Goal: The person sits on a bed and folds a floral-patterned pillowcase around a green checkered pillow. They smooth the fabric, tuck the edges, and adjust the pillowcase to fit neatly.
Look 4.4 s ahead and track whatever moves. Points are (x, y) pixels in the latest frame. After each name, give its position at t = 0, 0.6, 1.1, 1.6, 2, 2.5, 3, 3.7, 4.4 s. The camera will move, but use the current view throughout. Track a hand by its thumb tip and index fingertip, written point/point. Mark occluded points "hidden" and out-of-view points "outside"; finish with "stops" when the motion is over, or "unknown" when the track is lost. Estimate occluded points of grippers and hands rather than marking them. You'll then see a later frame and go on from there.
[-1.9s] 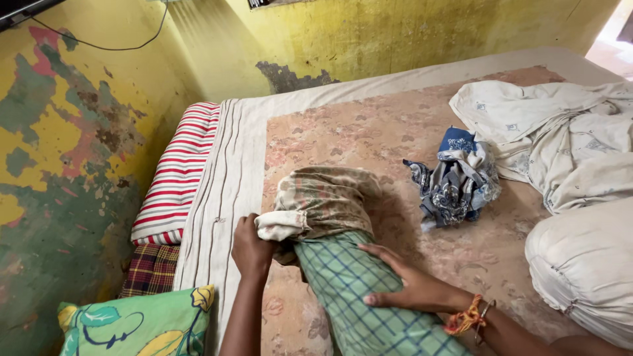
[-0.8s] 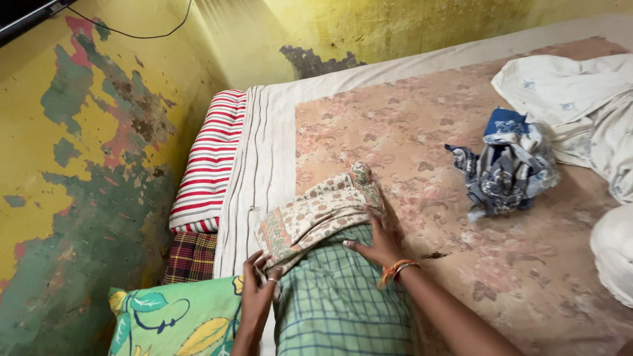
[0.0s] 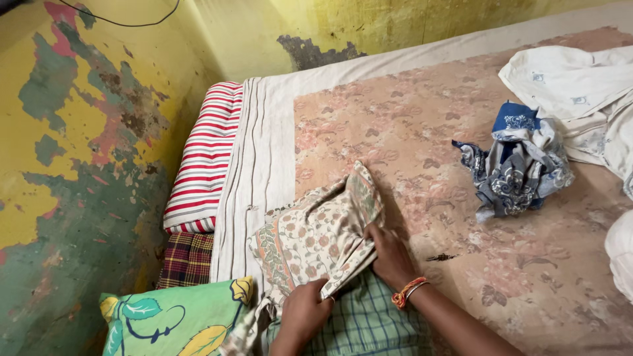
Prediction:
cream floral pillowcase: (316, 237) (311, 242) (325, 236) (387, 157) (388, 167) (378, 185) (375, 171) (349, 190) (348, 191)
green checkered pillow: (351, 305) (349, 313) (347, 305) (416, 254) (423, 271) (411, 284) (415, 275) (377, 270) (347, 261)
left hand: (325, 301)/(324, 285) (342, 298)/(324, 288) (338, 290)/(328, 274) (364, 245)/(350, 225) (407, 233)/(353, 201) (355, 239)/(335, 192) (381, 220)/(347, 187) (326, 233)/(304, 197) (343, 245)/(306, 207)
right hand: (374, 252)/(367, 236) (371, 246)/(358, 227) (391, 245)/(388, 233) (406, 175)/(405, 170) (402, 197)/(398, 166) (385, 248)/(389, 224) (390, 205)/(385, 198) (374, 226)/(375, 196) (385, 215)/(398, 200)

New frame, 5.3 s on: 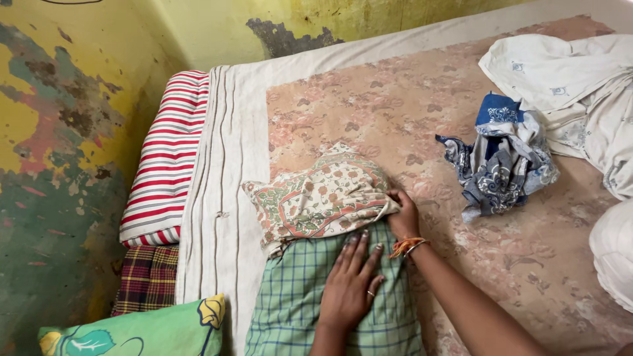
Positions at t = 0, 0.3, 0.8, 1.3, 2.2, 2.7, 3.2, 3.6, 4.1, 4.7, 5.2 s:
cream floral pillowcase: (324, 198) (318, 206) (328, 206) (331, 208) (329, 213) (331, 210) (355, 180) (379, 199) (382, 212) (364, 205) (381, 201)
green checkered pillow: (328, 277) (322, 282) (331, 289) (325, 290) (333, 283) (335, 284) (401, 249) (412, 268) (415, 280) (408, 269) (419, 269)
left hand: (381, 275)/(376, 242) (371, 258)/(356, 240) (363, 273)/(350, 253) (355, 269)/(332, 224) (303, 255)/(310, 230) (284, 243)/(273, 220) (320, 258)/(311, 237) (333, 248)/(329, 233) (346, 270)/(339, 252) (419, 253)/(396, 205) (421, 259)/(405, 214)
right hand: (382, 205)/(384, 195) (389, 245)/(388, 225) (389, 243)/(379, 211) (376, 267)/(378, 230) (373, 245)/(369, 224) (382, 240)/(398, 219) (412, 179)/(415, 158) (458, 216)/(450, 197) (463, 226)/(456, 207) (426, 212)/(425, 195) (432, 216)/(435, 211)

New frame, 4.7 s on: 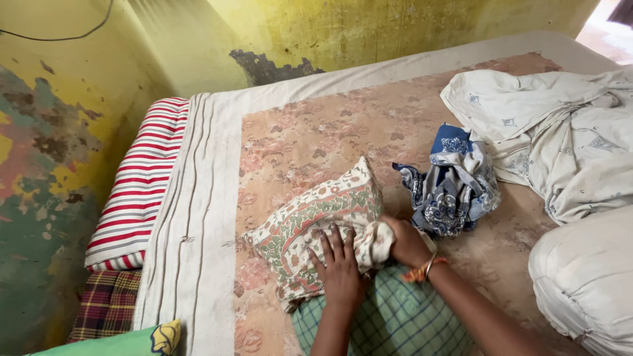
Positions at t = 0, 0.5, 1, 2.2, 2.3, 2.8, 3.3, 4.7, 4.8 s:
cream floral pillowcase: (321, 229) (336, 226) (339, 227) (212, 267) (211, 268) (218, 263) (243, 264) (344, 228) (341, 226)
green checkered pillow: (361, 292) (369, 292) (364, 311) (241, 347) (241, 345) (240, 332) (265, 327) (352, 290) (353, 285)
left hand: (371, 276)/(350, 229) (372, 282)/(356, 238) (297, 284)/(291, 271) (229, 328)/(195, 292) (229, 339)/(191, 302) (202, 316)/(182, 286) (214, 322)/(203, 309) (309, 284)/(303, 271) (297, 278)/(289, 264)
right hand: (380, 236)/(380, 220) (384, 240)/(388, 235) (354, 269)/(349, 246) (262, 312)/(264, 283) (271, 306)/(277, 274) (266, 294)/(291, 267) (304, 282)/(315, 264) (407, 259)/(404, 251) (397, 247)/(394, 239)

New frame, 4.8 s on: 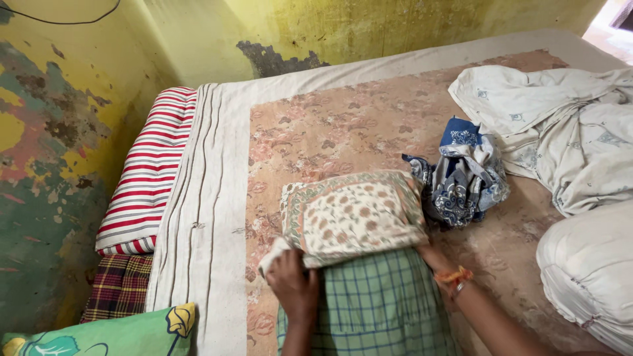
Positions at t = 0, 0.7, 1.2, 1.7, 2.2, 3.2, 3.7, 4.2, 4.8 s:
cream floral pillowcase: (352, 218) (348, 217) (334, 191) (318, 192) (358, 191) (398, 226) (376, 199) (343, 186) (346, 202)
green checkered pillow: (364, 277) (369, 284) (320, 280) (336, 290) (374, 279) (410, 295) (394, 257) (373, 239) (376, 263)
left hand: (310, 268)/(302, 253) (356, 249)/(355, 231) (290, 222)/(295, 199) (274, 247)/(274, 233) (350, 247)/(329, 216) (340, 277)/(343, 260) (319, 240)/(310, 231) (344, 241)/(333, 208) (346, 255)/(346, 238)
right hand: (408, 240)/(404, 232) (419, 268)/(416, 254) (324, 278)/(328, 255) (352, 253)/(362, 234) (415, 209)/(413, 211) (472, 268)/(477, 254) (455, 197)/(448, 196) (394, 210)/(388, 185) (408, 246)/(392, 229)

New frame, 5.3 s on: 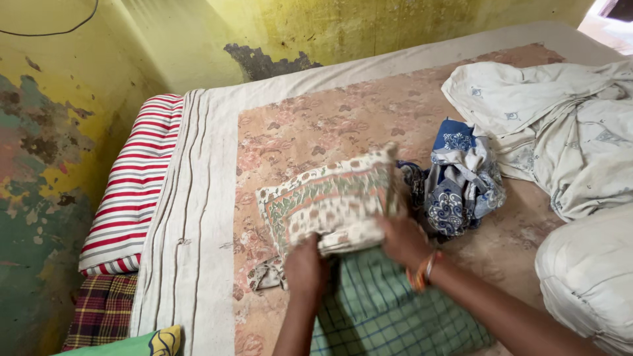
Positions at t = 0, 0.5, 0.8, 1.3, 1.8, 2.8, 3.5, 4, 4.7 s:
cream floral pillowcase: (331, 208) (340, 215) (348, 216) (353, 228) (352, 230) (349, 224) stops
green checkered pillow: (361, 269) (371, 275) (372, 280) (373, 283) (361, 262) (363, 276) (371, 280) (377, 280) (367, 284)
left hand: (322, 257)/(319, 241) (348, 272)/(337, 253) (371, 232)/(347, 204) (376, 252)/(355, 222) (374, 255)/(358, 224) (375, 257)/(359, 225) (372, 251)/(360, 220) (349, 288)/(324, 253) (305, 289)/(287, 271)
right hand: (388, 234)/(370, 219) (399, 248)/(388, 233) (404, 263)/(393, 242) (412, 167)/(418, 168) (406, 158)/(415, 154) (339, 198)/(335, 178) (401, 214)/(414, 196) (418, 252)/(421, 237) (420, 263)/(416, 257)

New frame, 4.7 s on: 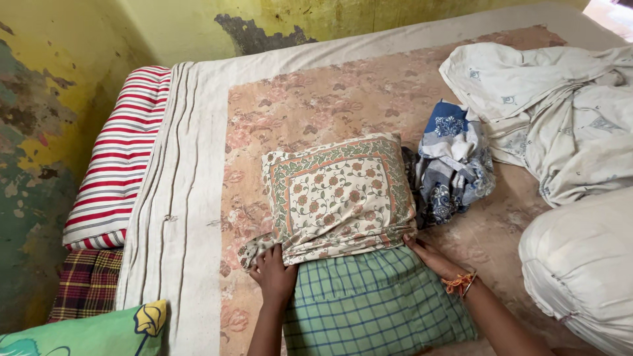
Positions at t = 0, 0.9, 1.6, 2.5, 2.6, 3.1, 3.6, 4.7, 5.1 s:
cream floral pillowcase: (339, 200) (340, 198) (327, 188) (297, 188) (304, 177) (343, 199) (345, 207) (347, 173) (334, 171)
green checkered pillow: (356, 257) (359, 255) (312, 257) (271, 259) (276, 257) (341, 265) (360, 268) (373, 215) (378, 200)
left hand: (295, 261)/(278, 243) (288, 266)/(273, 259) (399, 321)/(336, 243) (273, 292)/(249, 253) (279, 291)/(256, 250) (377, 296)/(365, 264) (306, 265)/(276, 254) (311, 240)/(303, 229) (347, 232)/(338, 236)
right hand: (408, 238)/(405, 234) (411, 234)/(404, 232) (355, 237)/(343, 237) (318, 279)/(314, 266) (332, 254)/(330, 240) (399, 258)/(391, 248) (388, 260)/(412, 223) (351, 247)/(362, 221) (377, 196)/(384, 176)

